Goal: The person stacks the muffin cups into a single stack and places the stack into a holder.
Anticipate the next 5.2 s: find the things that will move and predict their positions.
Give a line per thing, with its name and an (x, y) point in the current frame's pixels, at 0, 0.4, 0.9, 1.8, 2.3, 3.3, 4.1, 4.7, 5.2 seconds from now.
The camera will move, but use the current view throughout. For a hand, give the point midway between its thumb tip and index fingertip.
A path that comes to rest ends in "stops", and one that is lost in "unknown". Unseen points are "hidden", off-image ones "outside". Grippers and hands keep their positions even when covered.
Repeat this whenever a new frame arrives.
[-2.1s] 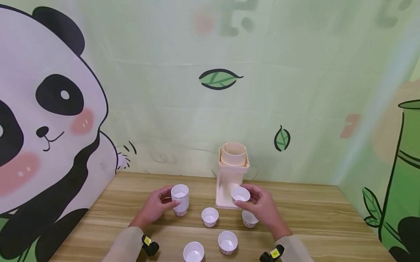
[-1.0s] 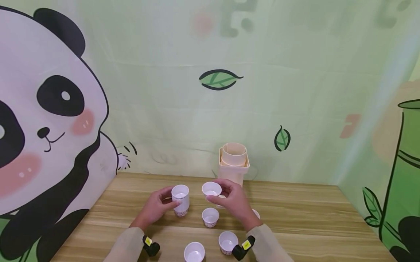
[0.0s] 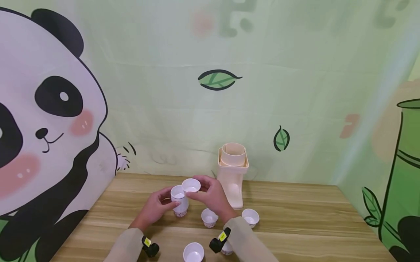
white paper muffin cup: (191, 188) (186, 186) (181, 186) (179, 192) stops
right hand: (189, 181) (184, 179) (179, 179) (177, 187) (177, 187) (184, 187) (204, 192) (222, 197) (238, 201)

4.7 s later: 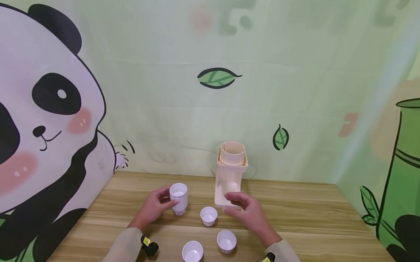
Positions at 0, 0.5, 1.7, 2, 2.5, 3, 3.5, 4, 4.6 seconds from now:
white paper muffin cup: (250, 216) (250, 216) (249, 216) (249, 217) (249, 216) (249, 213) (246, 210) (238, 207) (225, 201)
right hand: (222, 196) (237, 200) (241, 207) (241, 208) (240, 209) (240, 205) (238, 202) (231, 199) (219, 194)

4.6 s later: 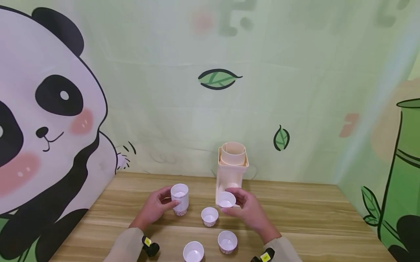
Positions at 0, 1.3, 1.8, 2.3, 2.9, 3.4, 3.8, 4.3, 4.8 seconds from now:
white paper muffin cup: (226, 202) (196, 188) (186, 185) (181, 185) (179, 190) stops
right hand: (220, 194) (192, 182) (183, 178) (180, 178) (177, 184) (177, 184) (177, 185) (177, 185) (181, 186)

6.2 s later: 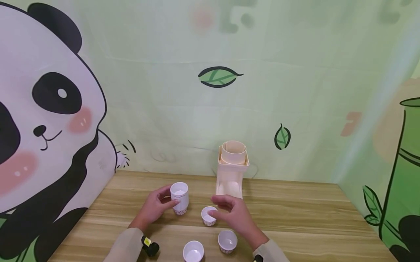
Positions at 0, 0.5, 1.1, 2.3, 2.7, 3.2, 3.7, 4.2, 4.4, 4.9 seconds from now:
white paper muffin cup: (227, 241) (227, 241) (227, 241) (228, 242) (227, 237) (226, 229) (221, 221) (211, 212) (209, 208) (201, 197)
right hand: (208, 199) (218, 216) (222, 231) (221, 233) (220, 228) (220, 220) (215, 211) (207, 204) (205, 200) (198, 190)

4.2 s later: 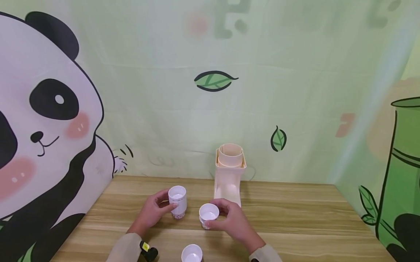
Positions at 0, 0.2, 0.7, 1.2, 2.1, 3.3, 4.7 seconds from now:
white paper muffin cup: (209, 215) (207, 211) (199, 200) (190, 191) (181, 186) (177, 191) (178, 194)
right hand: (205, 206) (203, 202) (195, 193) (187, 184) (180, 179) (175, 184) (175, 186)

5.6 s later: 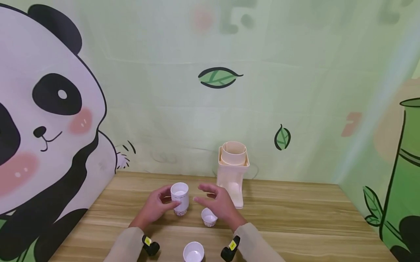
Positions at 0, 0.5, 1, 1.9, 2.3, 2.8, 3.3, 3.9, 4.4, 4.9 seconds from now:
white paper muffin cup: (209, 217) (209, 217) (209, 217) (210, 216) (209, 216) (209, 214) (205, 209) (199, 201) (195, 192) (188, 186)
right hand: (195, 187) (204, 197) (208, 205) (207, 208) (206, 208) (204, 207) (202, 201) (197, 193) (191, 185) (186, 179)

